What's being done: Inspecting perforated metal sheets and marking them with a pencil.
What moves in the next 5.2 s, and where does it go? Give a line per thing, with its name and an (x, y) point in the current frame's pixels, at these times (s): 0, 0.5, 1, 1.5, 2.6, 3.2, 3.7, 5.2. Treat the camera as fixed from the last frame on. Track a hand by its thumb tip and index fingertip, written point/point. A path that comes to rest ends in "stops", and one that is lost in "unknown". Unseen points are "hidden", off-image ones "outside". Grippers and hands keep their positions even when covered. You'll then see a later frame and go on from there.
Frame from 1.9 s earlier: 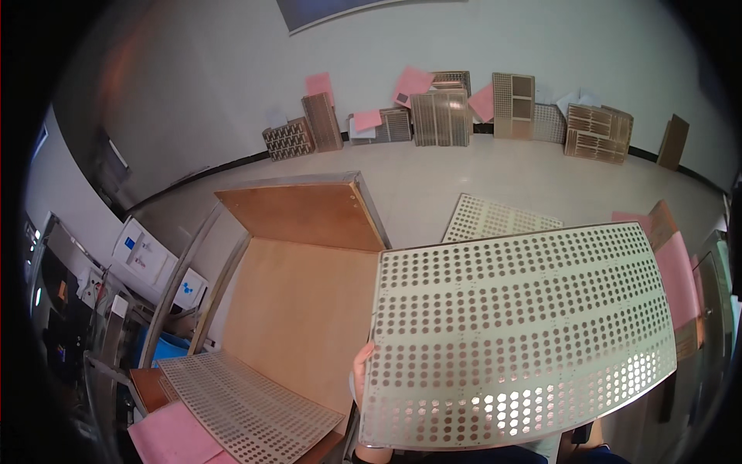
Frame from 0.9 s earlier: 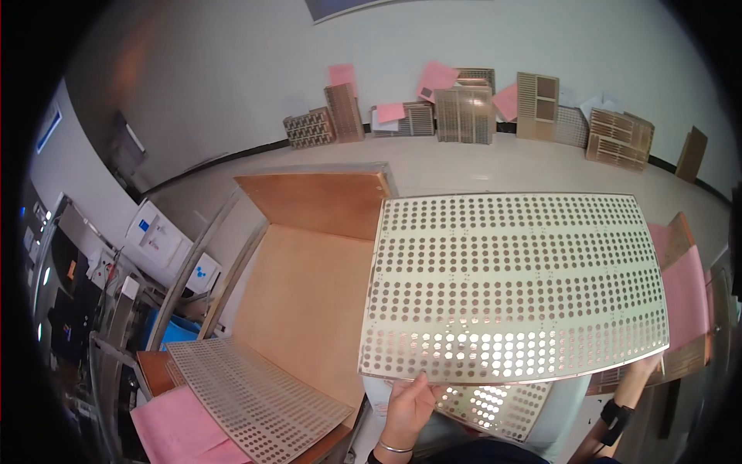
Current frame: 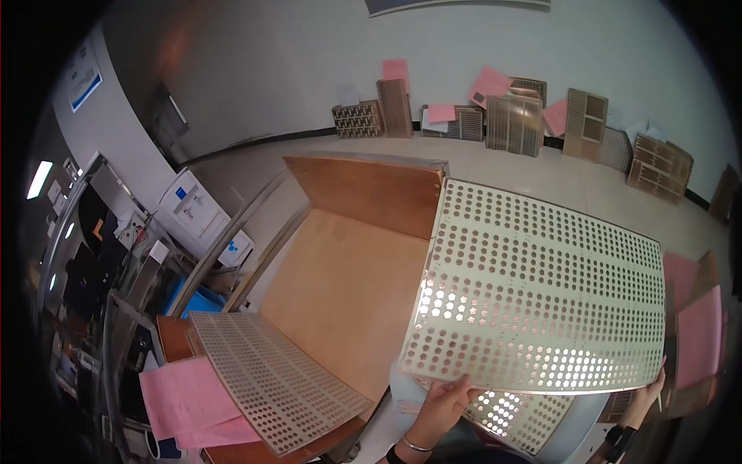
pale green perforated metal sheet: (548, 287) (541, 291) (540, 297) (505, 288) (410, 302) (267, 376) stops
pale green perforated metal sheet: (522, 418) (522, 418) (522, 418) (522, 418) (522, 418) (522, 418) (522, 418) (571, 306)
white pencil: (660, 400) (658, 396) (660, 389) (639, 383) (552, 330) (363, 410) (572, 350) (578, 402)
left hand: (466, 378)/(466, 354) (458, 380)/(458, 354) (430, 384)/(431, 375) (414, 381)/(421, 355) (334, 361)/(328, 346) (404, 394)/(416, 372) (414, 368)/(407, 352) (448, 371)/(443, 350)
right hand: (660, 367)/(662, 352) (656, 365)/(657, 353) (654, 361)/(648, 354) (632, 349)/(624, 338) (527, 322)/(517, 315) (359, 383)/(351, 383) (564, 339)/(555, 331) (587, 379)/(592, 360)

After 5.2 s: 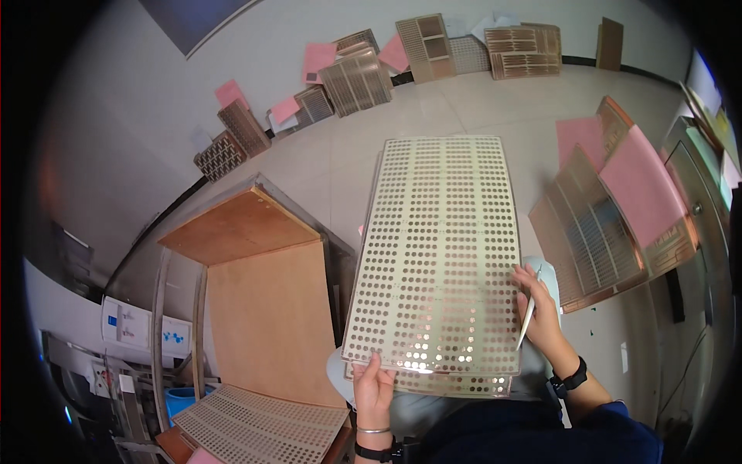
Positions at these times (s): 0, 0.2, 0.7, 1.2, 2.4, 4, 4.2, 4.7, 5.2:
pale green perforated metal sheet: (441, 244) (440, 245) (453, 253) (435, 244) (432, 247) (433, 249) stops
white pencil: (526, 321) (544, 321) (550, 310) (477, 316) (471, 333) (471, 347) stops
left hand: (376, 355)/(363, 337) (377, 352)/(366, 337) (372, 331)/(362, 313) (338, 298)/(340, 290) (349, 295)/(350, 290) stops
right hand: (523, 294)/(517, 274) (530, 290)/(523, 274) (520, 304)/(511, 308) (455, 323)/(449, 318) (453, 336)/(443, 326) stops

